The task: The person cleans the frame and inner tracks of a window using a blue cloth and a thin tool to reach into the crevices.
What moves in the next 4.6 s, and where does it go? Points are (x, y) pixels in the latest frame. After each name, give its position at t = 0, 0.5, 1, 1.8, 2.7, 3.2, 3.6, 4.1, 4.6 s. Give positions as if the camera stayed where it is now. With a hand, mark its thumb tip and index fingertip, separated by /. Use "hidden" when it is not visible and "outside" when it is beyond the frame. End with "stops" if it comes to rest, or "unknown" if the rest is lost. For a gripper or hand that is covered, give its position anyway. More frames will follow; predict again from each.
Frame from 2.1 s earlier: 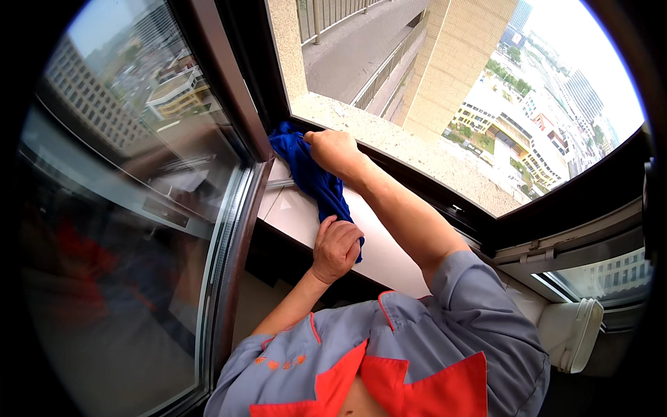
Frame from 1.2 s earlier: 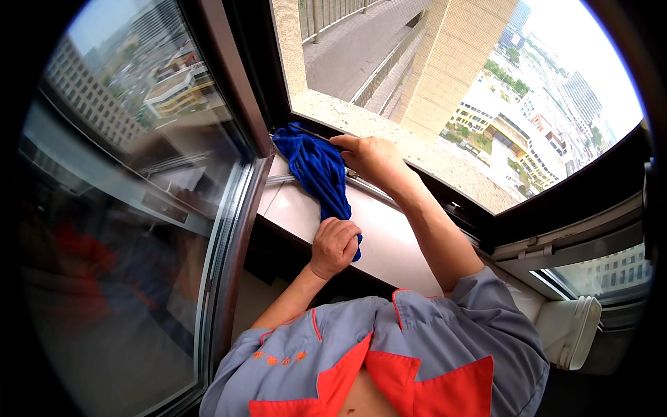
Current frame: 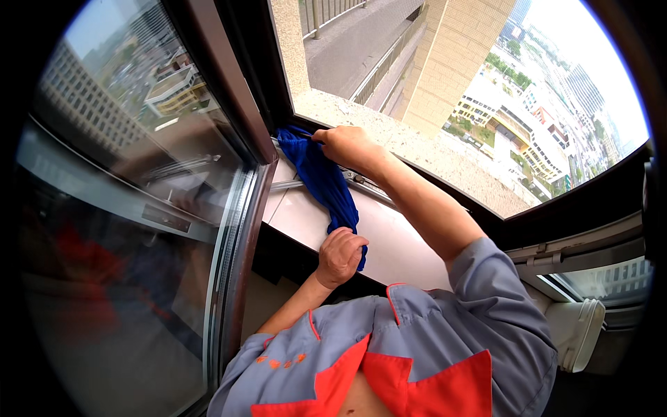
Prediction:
blue cloth: (324, 181) (323, 178) (329, 187) (374, 232) (360, 212) (332, 188) (350, 198) (354, 199) (314, 196)
thin black-handled screwdriver: (310, 137) (312, 135) (330, 147) (450, 222) (355, 161) (341, 150) (419, 199) (464, 227) (461, 240)
left hand: (359, 245)/(364, 241) (352, 246)/(356, 244) (354, 247)/(361, 246) (379, 175)/(371, 169) (343, 213)/(341, 196) (337, 210)/(338, 196) (337, 169)/(332, 153) (401, 174)/(395, 171) (297, 131)/(290, 127)
right hand: (326, 147)/(314, 139) (331, 149)/(320, 140) (346, 158)/(339, 149) (461, 258)/(461, 237) (370, 177)/(365, 166) (355, 161)/(350, 153) (437, 222)/(431, 207) (467, 267)/(469, 249) (462, 275)/(466, 258)

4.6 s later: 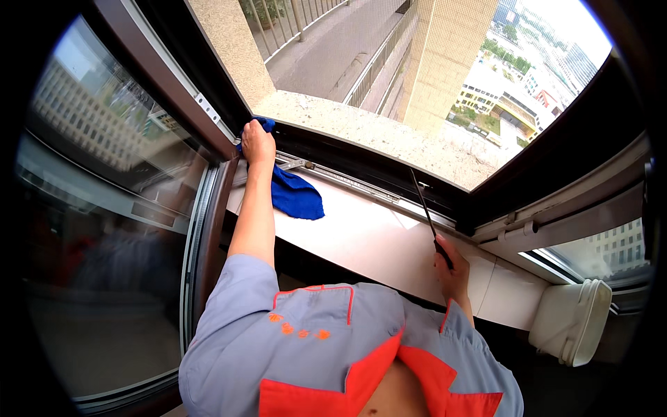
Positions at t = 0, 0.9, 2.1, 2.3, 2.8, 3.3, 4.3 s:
blue cloth: (286, 188) (270, 179) (347, 189) (386, 207) (390, 212) (381, 183) (348, 180)
thin black-handled screwdriver: (430, 221) (430, 223) (433, 233) (458, 248) (465, 263) (465, 258) (462, 249)
left hand: (265, 130)/(258, 127) (292, 140)/(288, 139) (406, 191)/(409, 181) (448, 216)/(454, 208) (457, 224)/(464, 214) (375, 199)/(397, 185) (340, 182)/(353, 171)
right hand: (434, 258)/(437, 240) (431, 259)/(434, 242) (435, 268)/(440, 250) (453, 283)/(461, 266) (456, 292)/(466, 278) (460, 284)/(467, 267) (457, 281)/(462, 265)

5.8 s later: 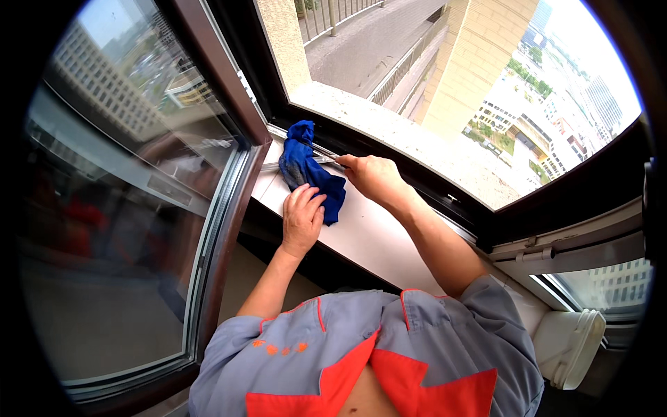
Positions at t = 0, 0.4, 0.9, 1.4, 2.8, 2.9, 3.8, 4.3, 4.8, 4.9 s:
blue cloth: (306, 172) (299, 169) (300, 170) (299, 170) (301, 171) (304, 171) (306, 171) (321, 179) (316, 182) (305, 177)
thin black-handled screwdriver: (332, 157) (301, 143) (310, 151) (297, 138) (303, 139) (322, 148) (317, 149) (380, 196) (446, 232) (440, 236)
left hand: (322, 208)/(322, 196) (321, 212)/(319, 194) (320, 213)/(321, 197) (320, 213)/(321, 198) (319, 212)/(321, 197) (318, 212)/(320, 197) (319, 208)/(320, 193) (321, 171)/(317, 152) (317, 149)/(316, 145) (302, 142)/(302, 138)
right hand: (348, 171)/(341, 162) (320, 157)/(315, 151) (326, 162)/(321, 158) (308, 148)/(306, 146) (321, 153)/(312, 149) (344, 159)/(335, 157) (339, 165)/(330, 161) (400, 213)/(391, 201) (451, 270)/(452, 249) (449, 274)/(450, 253)

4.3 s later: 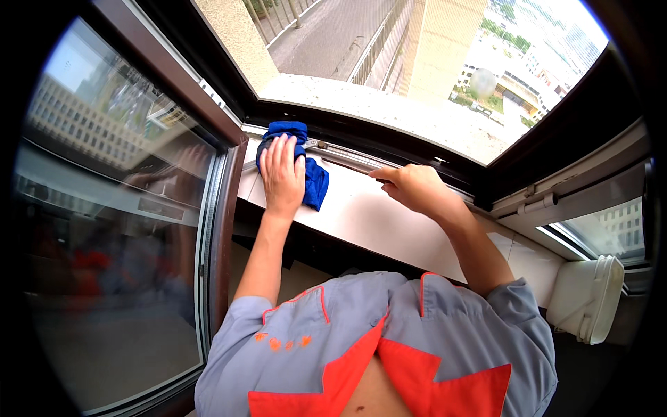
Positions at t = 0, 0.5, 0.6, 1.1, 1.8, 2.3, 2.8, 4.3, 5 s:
blue cloth: (302, 167) (300, 171) (288, 169) (293, 172) (294, 172) (292, 171) (314, 171) (321, 185) (369, 196)
thin black-handled screwdriver: (364, 171) (439, 196) (434, 201) (445, 208) (438, 209) (454, 206) (451, 207) (389, 171) (444, 194)
left hand: (301, 159)/(293, 141) (294, 139)/(293, 135) (279, 135)/(278, 132) (292, 136)/(290, 135) (295, 136)/(295, 133) (294, 137)/(293, 134) (362, 165)/(362, 159) (359, 202)/(362, 195) (412, 227)/(417, 220)
right hand: (387, 185)/(376, 174) (452, 234)/(449, 213) (451, 238)/(448, 217) (453, 245)/(453, 223) (447, 245)/(447, 224) (455, 245)/(457, 224) (455, 245)/(457, 224) (412, 187)/(401, 173) (466, 215)/(456, 200)

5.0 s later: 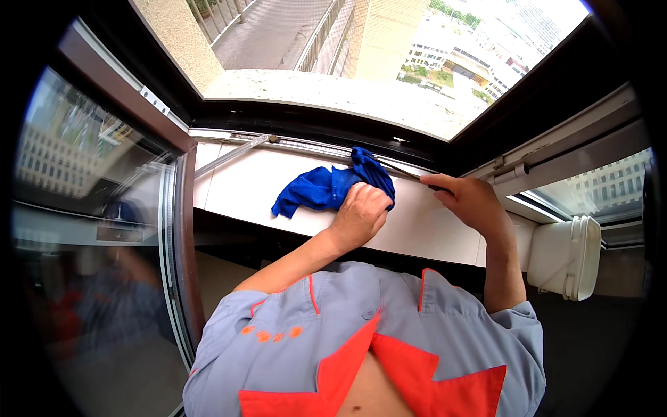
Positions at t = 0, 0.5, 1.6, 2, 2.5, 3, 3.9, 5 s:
blue cloth: (331, 186) (337, 189) (378, 198) (376, 200) (374, 195) (482, 218) (479, 239) (610, 288)
thin black-handled screwdriver: (411, 175) (419, 183) (464, 214) (442, 235) (472, 226) (499, 233) (506, 212) hidden
brown-framed glass window sash: (100, 229) (100, 229) (100, 229) (100, 229) (100, 229) (100, 229) (55, 318) (74, 270)
left hand: (380, 212)/(385, 204) (384, 214)/(388, 209) (415, 232)/(424, 226) (404, 244)/(414, 240) (388, 218)/(394, 199) (469, 226)/(480, 212) unknown
right hand: (435, 194)/(424, 179) (439, 202)/(430, 187) (475, 237)/(471, 220) (457, 260)/(454, 244) (476, 258)/(477, 239) (487, 268)/(492, 249) (492, 248)/(496, 242) (631, 305)/(635, 300)

